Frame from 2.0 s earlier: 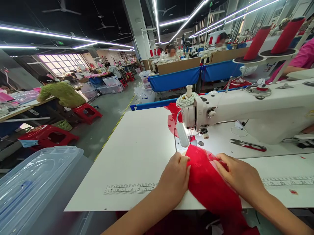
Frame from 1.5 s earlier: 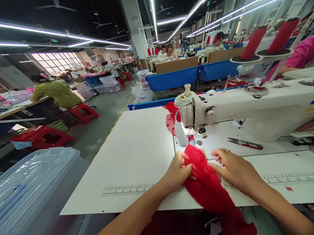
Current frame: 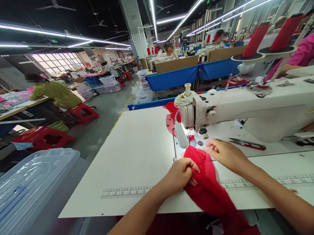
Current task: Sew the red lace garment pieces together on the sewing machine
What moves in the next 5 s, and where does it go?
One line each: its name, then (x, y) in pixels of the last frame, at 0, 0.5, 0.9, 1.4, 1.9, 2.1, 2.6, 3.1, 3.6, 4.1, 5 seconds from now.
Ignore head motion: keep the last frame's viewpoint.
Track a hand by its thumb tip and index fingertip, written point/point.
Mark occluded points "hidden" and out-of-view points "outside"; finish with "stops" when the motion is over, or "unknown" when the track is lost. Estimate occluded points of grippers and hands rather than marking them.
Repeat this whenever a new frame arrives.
red lace and mesh garment piece: (207, 178) (209, 178) (207, 184) (204, 180) (205, 175) (205, 175) (206, 176) (206, 175) (206, 175) (205, 174) (207, 171)
left hand: (190, 174)/(199, 172) (190, 175)/(199, 173) (195, 172)/(197, 177) (179, 147)/(182, 150) (183, 154)/(189, 152) (182, 154)/(187, 154) (183, 152)/(187, 154) (185, 150)/(188, 152) (183, 151)/(187, 153) (186, 150)/(189, 150) (199, 171)/(192, 152)
right hand: (208, 148)/(209, 149) (230, 160)/(226, 164) (198, 157)/(188, 152) (203, 157)/(189, 152) (204, 153)/(191, 148) (204, 152)/(191, 147) (204, 151)/(193, 148) (205, 150)/(192, 148) (205, 150)/(192, 146) (201, 150)/(192, 147) (207, 154)/(205, 161)

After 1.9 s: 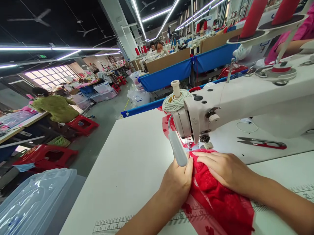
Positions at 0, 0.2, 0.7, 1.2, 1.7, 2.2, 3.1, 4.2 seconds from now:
red lace and mesh garment piece: (216, 195) (216, 193) (217, 193) (216, 193) (216, 193) (215, 191) (217, 189) (215, 182)
left hand: (185, 167)/(192, 163) (184, 166)/(190, 165) (185, 164)/(190, 165) (187, 162)/(191, 163) (184, 163)/(190, 165) (187, 162)/(191, 161) (207, 191)/(196, 162) (204, 189)/(194, 161)
right hand: (211, 164)/(194, 158) (210, 162)/(194, 157) (210, 160)/(196, 157) (211, 159)/(196, 156) (211, 158)/(195, 154) (206, 158)/(195, 155) (214, 163)/(213, 172) (209, 156)/(209, 164)

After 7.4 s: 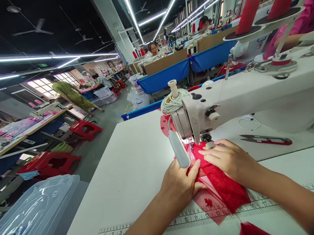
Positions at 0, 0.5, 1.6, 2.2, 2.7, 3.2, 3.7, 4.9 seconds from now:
red lace and mesh garment piece: (216, 181) (214, 177) (208, 174) (207, 172) (208, 172) (207, 174) (204, 166) (204, 171)
red fabric piece with sheer mesh panel: (252, 230) (252, 231) outside outside outside outside outside outside
left hand: (208, 186)/(198, 161) (209, 183)/(196, 157) (222, 218)/(212, 203) (222, 217)/(213, 207) (223, 218)/(218, 202) (213, 208)/(209, 210) (202, 191)/(213, 188) (185, 173)/(196, 175)
right hand: (210, 157)/(211, 165) (208, 154)/(206, 161) (209, 159)/(209, 158) (204, 145)/(210, 145) (218, 142)/(216, 141) (227, 165)/(213, 161) (227, 166)/(226, 175) (221, 165)/(213, 171)

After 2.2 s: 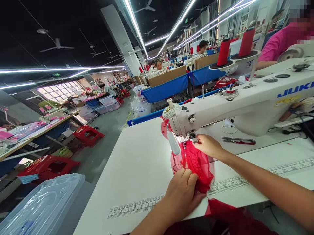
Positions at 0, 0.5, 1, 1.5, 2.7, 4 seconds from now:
red lace and mesh garment piece: (194, 163) (195, 163) (194, 164) (191, 157) (192, 162) (193, 148)
red fabric piece with sheer mesh panel: (228, 215) (228, 215) (228, 215) (220, 209) (215, 206) (211, 195)
left hand: (203, 194)/(196, 186) (204, 194)/(201, 184) (196, 186)/(193, 188) (188, 172)/(196, 171) (178, 163)/(186, 165) (183, 151)/(177, 153)
right hand: (193, 144)/(198, 144) (202, 141)/(202, 141) (208, 157)/(199, 155) (207, 157)/(207, 164) (205, 158)/(199, 162) (199, 145)/(196, 147)

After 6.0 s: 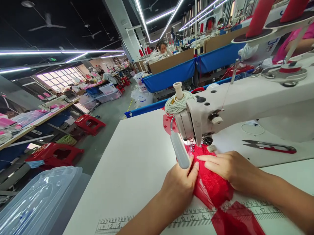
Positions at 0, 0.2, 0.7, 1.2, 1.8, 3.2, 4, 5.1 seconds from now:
red lace and mesh garment piece: (210, 178) (210, 177) (210, 177) (208, 173) (207, 172) (198, 154) (197, 156) (202, 156)
red fabric piece with sheer mesh panel: (235, 222) (235, 221) (236, 222) (234, 221) (233, 221) (230, 216) (229, 216) (227, 223)
left hand: (191, 171)/(198, 163) (190, 173)/(199, 162) (197, 182)/(199, 163) (196, 175)/(195, 159) (191, 175)/(195, 159) (188, 159)/(186, 164) (183, 171)/(183, 172) unknown
right hand: (211, 165)/(211, 173) (212, 164)/(211, 171) (212, 164)/(211, 170) (211, 160)/(213, 168) (210, 156)/(208, 162) (204, 152)/(219, 164) (203, 162)/(203, 169) (221, 155)/(209, 155)

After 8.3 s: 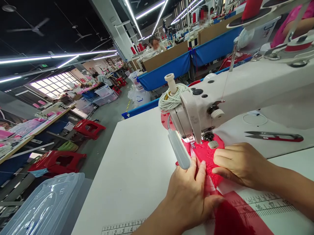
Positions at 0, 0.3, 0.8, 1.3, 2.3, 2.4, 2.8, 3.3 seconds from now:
red lace and mesh garment piece: (206, 157) (206, 156) (204, 159) (204, 157) (202, 154) (203, 154) (199, 152) (201, 149)
left hand: (228, 202)/(205, 169) (230, 212)/(203, 166) (231, 206)/(200, 159) (231, 204)/(200, 159) (199, 172)/(199, 167) (196, 168)/(198, 170) (194, 162)/(199, 168) (194, 162)/(198, 165)

